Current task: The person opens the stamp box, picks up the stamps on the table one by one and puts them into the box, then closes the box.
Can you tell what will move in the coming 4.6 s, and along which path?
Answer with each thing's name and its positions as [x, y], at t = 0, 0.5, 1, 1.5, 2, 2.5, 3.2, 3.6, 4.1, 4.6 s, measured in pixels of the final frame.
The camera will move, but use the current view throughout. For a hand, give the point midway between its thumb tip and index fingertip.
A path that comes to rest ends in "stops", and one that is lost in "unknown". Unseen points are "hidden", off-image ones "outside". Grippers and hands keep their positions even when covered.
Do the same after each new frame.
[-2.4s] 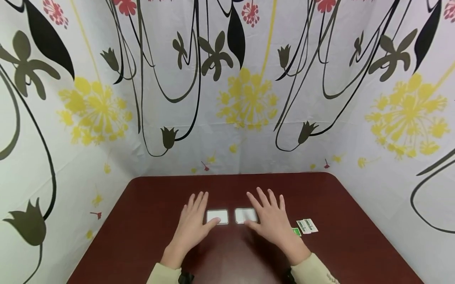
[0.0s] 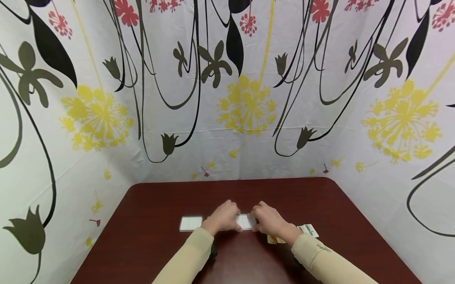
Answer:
clear plastic box lid: [246, 222] [246, 222] [246, 222] [246, 222] [245, 216] [243, 208] [244, 200] [243, 200] stops
left hand: [245, 225] [245, 225] [244, 225] [244, 226] [245, 221] [243, 212] [242, 202] stops
right hand: [254, 223] [254, 224] [255, 225] [255, 224] [254, 218] [253, 211] [251, 201] stops

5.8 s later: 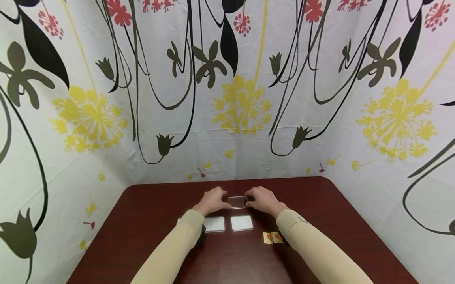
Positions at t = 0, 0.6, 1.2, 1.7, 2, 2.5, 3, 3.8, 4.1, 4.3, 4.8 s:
left hand: [233, 200] [220, 202] [211, 216] [212, 223] [212, 225] [213, 228] [212, 228] [210, 228] [211, 228] [212, 227] [213, 222]
right hand: [249, 200] [242, 200] [229, 213] [224, 223] [222, 226] [223, 227] [224, 226] [223, 226] [223, 226] [223, 225] [223, 218]

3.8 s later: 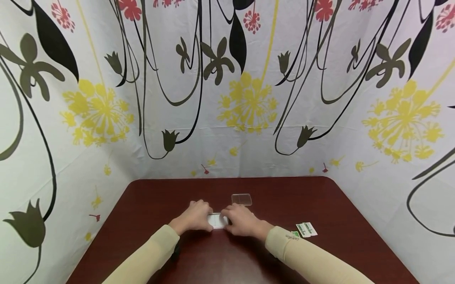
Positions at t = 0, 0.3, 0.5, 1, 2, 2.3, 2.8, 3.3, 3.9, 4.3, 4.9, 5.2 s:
clear plastic box lid: [218, 221] [217, 221] [217, 220] [218, 212] [218, 200] [218, 198] [217, 201] stops
left hand: [214, 225] [215, 224] [216, 223] [217, 218] [217, 201] [217, 199] [216, 203] [217, 203] [216, 203] [214, 201] [205, 204] [202, 206]
right hand: [227, 223] [227, 223] [227, 222] [227, 215] [227, 203] [227, 200] [226, 204] [226, 205] [227, 205] [226, 202] [222, 203] [217, 205]

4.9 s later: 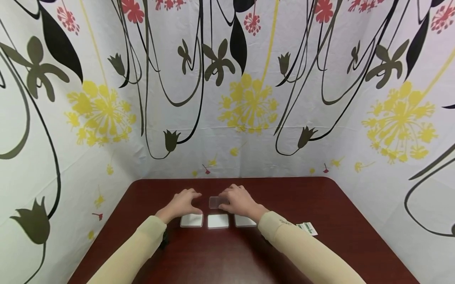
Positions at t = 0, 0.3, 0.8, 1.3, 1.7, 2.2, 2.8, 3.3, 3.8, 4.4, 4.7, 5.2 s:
left hand: [206, 204] [203, 205] [197, 213] [194, 219] [194, 222] stops
right hand: [223, 203] [218, 205] [207, 215] [202, 224] [202, 225] [202, 224] [201, 224] stops

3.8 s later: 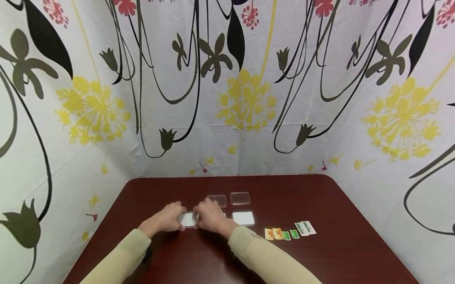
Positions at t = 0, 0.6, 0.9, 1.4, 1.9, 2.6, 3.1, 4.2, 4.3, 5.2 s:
clear plastic box lid: [188, 219] [188, 220] [188, 220] [188, 218] [189, 209] [190, 199] [191, 198] [192, 202] stops
left hand: [190, 223] [190, 223] [190, 224] [190, 222] [191, 214] [191, 200] [192, 201] [191, 204] [192, 204] [194, 201]
right hand: [198, 223] [198, 224] [198, 224] [197, 221] [198, 214] [200, 201] [200, 201] [201, 205] [201, 205] [208, 199]

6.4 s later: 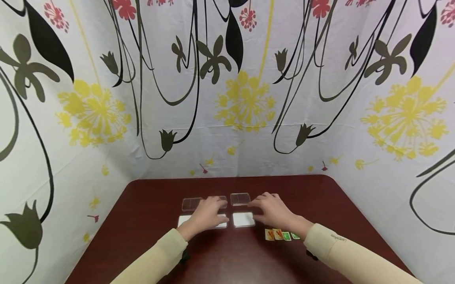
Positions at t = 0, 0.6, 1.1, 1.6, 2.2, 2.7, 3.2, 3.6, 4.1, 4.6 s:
orange and yellow stamp: [269, 234] [269, 234] [269, 234] [267, 235] [266, 232] [264, 231] [263, 229] [259, 220] [251, 216] [250, 217]
left hand: [232, 211] [241, 220] stops
right hand: [254, 213] [269, 228] [271, 236] [268, 237] [267, 233] [267, 233] [265, 229] [263, 219] [254, 213] [251, 215]

